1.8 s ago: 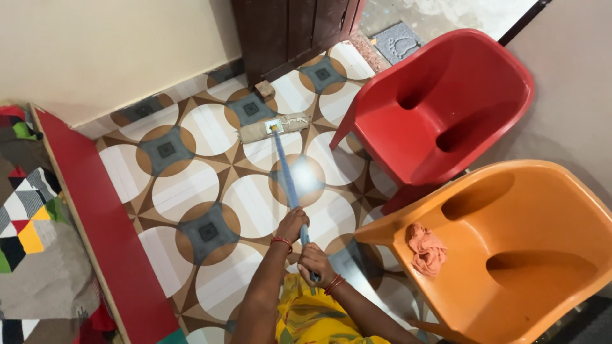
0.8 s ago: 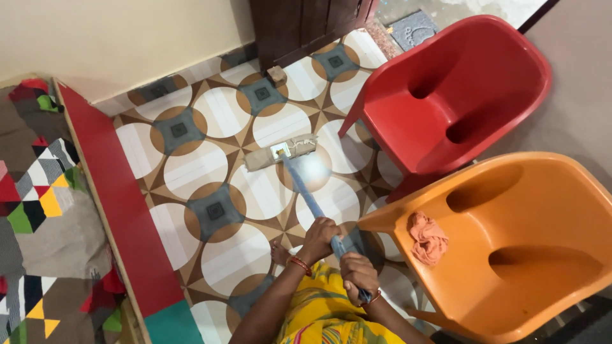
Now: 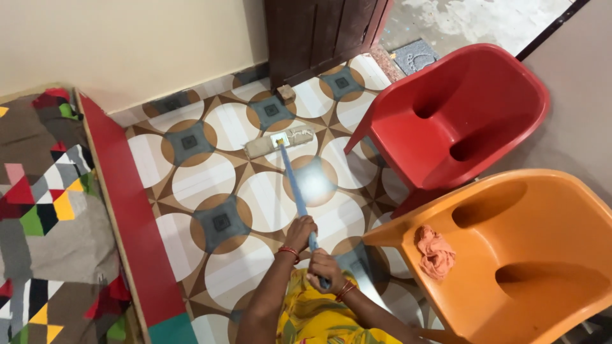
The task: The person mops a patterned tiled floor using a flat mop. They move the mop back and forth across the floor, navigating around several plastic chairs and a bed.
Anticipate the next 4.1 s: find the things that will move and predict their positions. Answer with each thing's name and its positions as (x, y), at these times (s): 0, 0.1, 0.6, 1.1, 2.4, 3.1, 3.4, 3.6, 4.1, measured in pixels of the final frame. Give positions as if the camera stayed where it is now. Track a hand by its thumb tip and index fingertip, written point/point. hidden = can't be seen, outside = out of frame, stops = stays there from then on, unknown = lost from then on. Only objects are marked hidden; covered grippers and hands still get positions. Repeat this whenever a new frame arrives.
flat mop with blue handle: (293, 182) (296, 193) (305, 237) (287, 195) (302, 231) (261, 154) (253, 147) (259, 163) (300, 219)
left hand: (313, 233)/(314, 234) (319, 241)/(321, 241) (346, 274)/(342, 275) (326, 242)/(323, 242) (346, 268)/(341, 268) (293, 199)/(294, 197) (278, 194)/(283, 193) (290, 210)/(293, 209) (339, 241)/(335, 243)
right hand: (308, 273)/(313, 274) (318, 283)/(324, 284) (362, 338)/(363, 337) (326, 284)/(330, 284) (366, 323)/(366, 321) (294, 219)/(296, 220) (289, 226)/(289, 224) (298, 244)/(302, 246) (366, 297)/(366, 298)

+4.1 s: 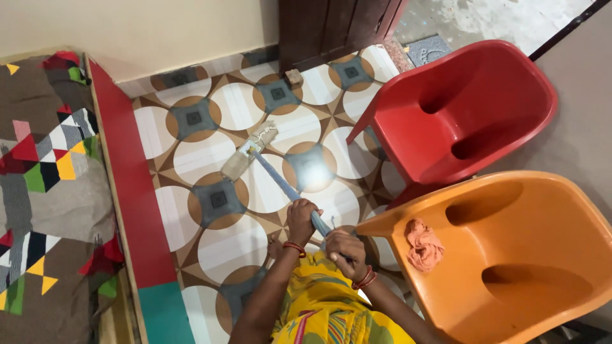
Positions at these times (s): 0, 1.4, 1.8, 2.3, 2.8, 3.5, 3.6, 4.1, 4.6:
flat mop with blue handle: (281, 182) (255, 136) (274, 187) (258, 165) (232, 113) (267, 184) (268, 193) (242, 162) (230, 132)
left hand: (321, 212)/(317, 213) (288, 184)/(289, 181) (322, 229)/(315, 228) (302, 212)/(298, 213) (261, 154)/(266, 153) (314, 222)/(308, 221) (314, 228)/(308, 226) (284, 210)/(287, 208) (266, 167)/(268, 167)
right hand: (331, 253)/(332, 256) (292, 215)/(299, 218) (337, 267)/(340, 273) (311, 247)/(314, 251) (265, 173)/(271, 175) (329, 252)/(332, 260) (331, 260)/(334, 269) (299, 236)/(303, 241) (277, 188)/(282, 191)

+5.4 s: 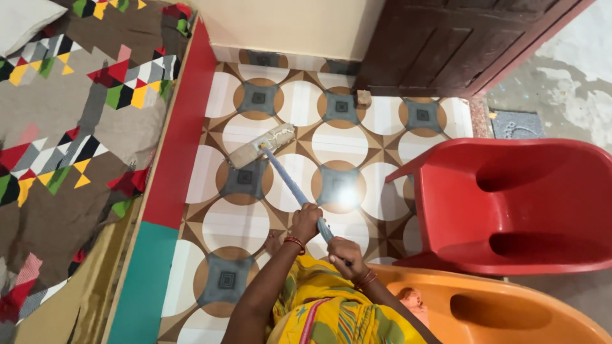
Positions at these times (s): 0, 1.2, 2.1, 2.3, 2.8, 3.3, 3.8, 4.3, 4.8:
flat mop with blue handle: (289, 182) (267, 100) (300, 165) (282, 147) (267, 136) (306, 189) (300, 183) (261, 170) (303, 205)
left hand: (324, 220)/(320, 219) (300, 143)/(297, 142) (347, 197)/(343, 197) (327, 186)/(325, 183) (307, 168)/(305, 168) (354, 206)/(351, 203) (361, 199)/(359, 203) (307, 197)/(307, 193) (352, 212)/(352, 209)
right hand: (330, 256)/(335, 260) (304, 155)/(308, 159) (380, 218)/(379, 223) (348, 205)/(351, 209) (318, 178)/(323, 183) (405, 223)/(402, 226) (416, 218)/(411, 222) (334, 214)/(336, 216) (411, 224)/(410, 227)

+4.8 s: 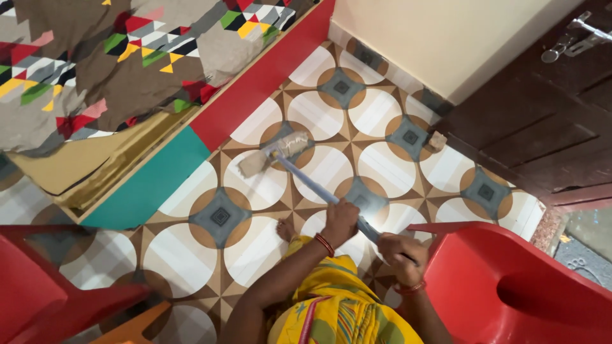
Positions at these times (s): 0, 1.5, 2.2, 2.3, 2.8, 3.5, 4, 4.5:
flat mop with blue handle: (312, 184) (328, 196) (308, 137) (306, 125) (308, 119) (319, 224) (337, 160) (350, 111)
left hand: (352, 222)/(354, 219) (373, 246)/(380, 246) (326, 196)/(328, 198) (323, 186)/(324, 187) (323, 180)/(324, 182) (317, 287)/(319, 288) (325, 212)/(325, 218) (334, 157)/(334, 159)
right hand: (396, 258)/(394, 261) (418, 286)/(410, 289) (332, 226)/(329, 225) (325, 211)/(322, 209) (325, 207)/(324, 205) outside (318, 229)/(314, 228) (310, 174)/(308, 171)

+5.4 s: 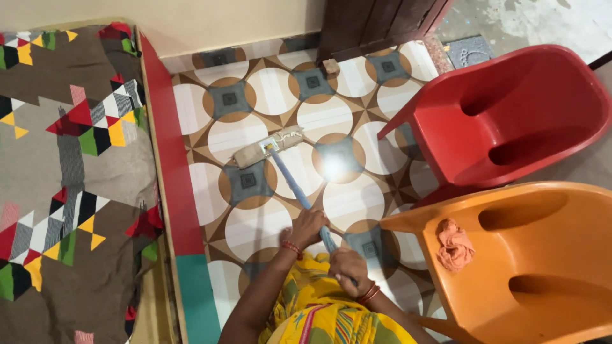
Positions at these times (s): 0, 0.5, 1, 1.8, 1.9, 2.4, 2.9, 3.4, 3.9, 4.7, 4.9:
flat mop with blue handle: (293, 184) (270, 134) (250, 90) (286, 175) (289, 176) (293, 149) (267, 119) (260, 159) (275, 163) (281, 112) (278, 108)
left hand: (327, 229)/(326, 230) (308, 187)/(306, 189) (276, 138)/(277, 139) (308, 247)/(314, 246) (307, 250)/(312, 249) (309, 220)/(315, 218) (262, 180)/(270, 182) (267, 222)/(272, 220) (259, 237)/(264, 242) (267, 168)/(273, 165) (266, 163)/(269, 159)
right hand: (338, 275)/(334, 276) (310, 211)/(308, 214) (273, 157)/(273, 159) (303, 279)/(302, 281) (303, 281)/(302, 282) (314, 230)/(309, 230) (234, 200)/(233, 197) (219, 241)/(218, 238) (216, 261)/(214, 260) (230, 163)/(228, 160) (222, 152)/(221, 150)

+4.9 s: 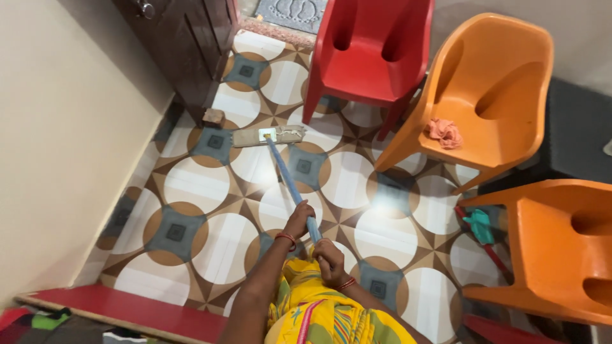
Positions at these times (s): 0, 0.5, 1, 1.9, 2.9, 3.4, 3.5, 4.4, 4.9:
flat mop with blue handle: (288, 179) (275, 137) (262, 104) (260, 37) outside (275, 39) (274, 45) (285, 21) (283, 55)
left hand: (315, 221)/(316, 216) (300, 182)/(302, 179) (285, 155)/(285, 155) (275, 86)/(277, 83) (283, 35)/(281, 36) (289, 95)/(291, 90) (288, 102)/(290, 97) (300, 66)/(300, 65) (293, 108)/(296, 107)
right hand: (321, 256)/(318, 256) (305, 206)/(301, 208) (275, 168)/(272, 169) (266, 78)/(262, 74) (268, 23)/(263, 18) (269, 82)/(265, 78) (266, 89)/(262, 85) (287, 59)/(284, 55) (275, 91)/(271, 88)

